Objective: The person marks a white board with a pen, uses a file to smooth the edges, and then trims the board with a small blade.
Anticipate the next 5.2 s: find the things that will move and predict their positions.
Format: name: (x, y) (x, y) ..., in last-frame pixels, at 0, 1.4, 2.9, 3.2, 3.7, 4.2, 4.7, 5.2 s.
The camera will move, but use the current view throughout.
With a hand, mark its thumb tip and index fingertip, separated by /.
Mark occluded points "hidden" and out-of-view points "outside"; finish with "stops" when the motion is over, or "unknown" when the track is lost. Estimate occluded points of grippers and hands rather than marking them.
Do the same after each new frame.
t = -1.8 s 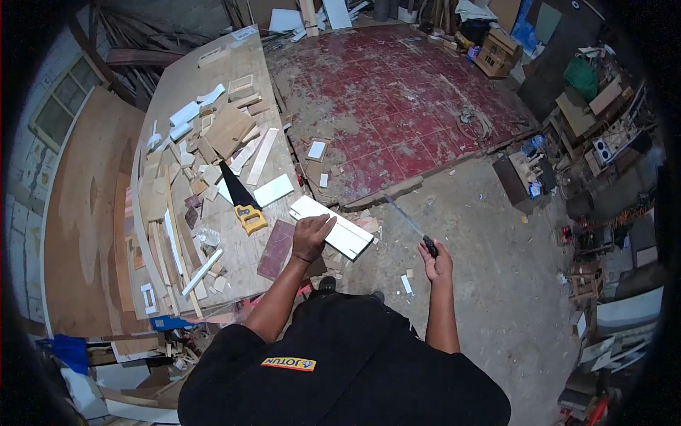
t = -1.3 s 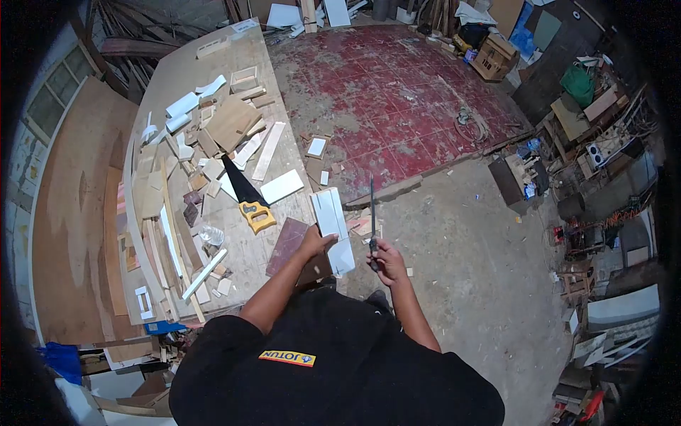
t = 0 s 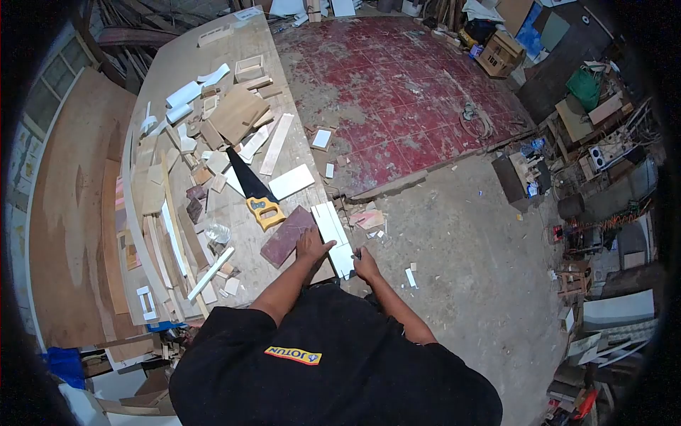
thin file with black handle: (356, 255) (351, 221) (352, 249) (350, 253) (344, 248) (345, 244) (340, 242) (339, 234)
maroon sanding block: (286, 236) (303, 219) (314, 220) stops
left hand: (333, 243)/(314, 226) (311, 227)/(298, 204) (333, 226)/(332, 196) (336, 233)/(329, 196) stops
right hand: (357, 258)/(356, 252) (349, 259)/(357, 251) (373, 270)/(378, 272) (376, 271)/(377, 273) (372, 270)/(373, 274) (371, 269)/(372, 273) (353, 246)/(355, 248) (345, 247)/(348, 247)

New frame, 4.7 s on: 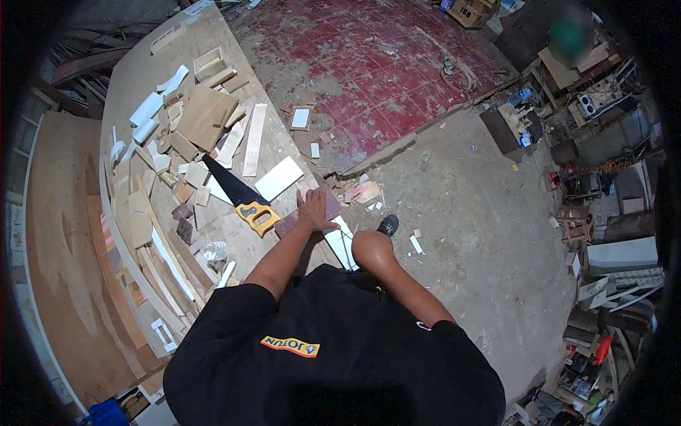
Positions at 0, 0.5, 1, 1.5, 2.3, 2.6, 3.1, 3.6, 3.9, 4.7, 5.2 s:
right hand: (360, 246)/(362, 245) (352, 247)/(354, 246) (349, 253)/(363, 237) (345, 255)/(361, 241) (378, 278)/(379, 278) (363, 270)/(363, 270) (376, 267)/(377, 273) (369, 279)/(370, 277) (376, 274)/(377, 273) (373, 273)/(375, 272) (370, 278)/(371, 279)

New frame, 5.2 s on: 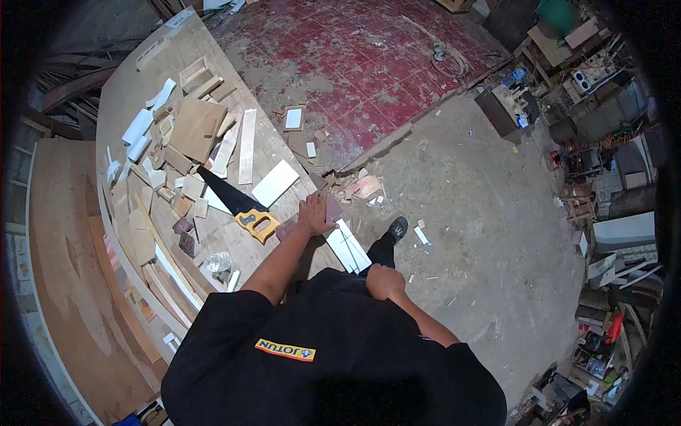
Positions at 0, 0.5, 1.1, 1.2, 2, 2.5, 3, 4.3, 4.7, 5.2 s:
white slotted board: (344, 242) (348, 240) (346, 239) (346, 238) (342, 232) (340, 225) stops
thin file with black handle: (351, 252) (352, 248) (351, 237) (351, 237) hidden hidden hidden hidden hidden hidden
maroon sanding block: (310, 218) (316, 217) (316, 216) (317, 215) (319, 214) (317, 212) (324, 210) (331, 203) stops
left hand: (337, 227)/(322, 190) (343, 223)/(328, 189) (342, 224)/(330, 187) (345, 222)/(329, 187) (341, 199)/(329, 193) stops
right hand: (374, 278)/(375, 279) (371, 274)/(373, 276) (358, 255)/(360, 256) (359, 256)/(361, 257) (353, 243)/(357, 240) (345, 238)/(345, 238) (346, 237)/(345, 237) (349, 240)/(348, 239) (349, 241)/(349, 241) (348, 237)/(347, 236)

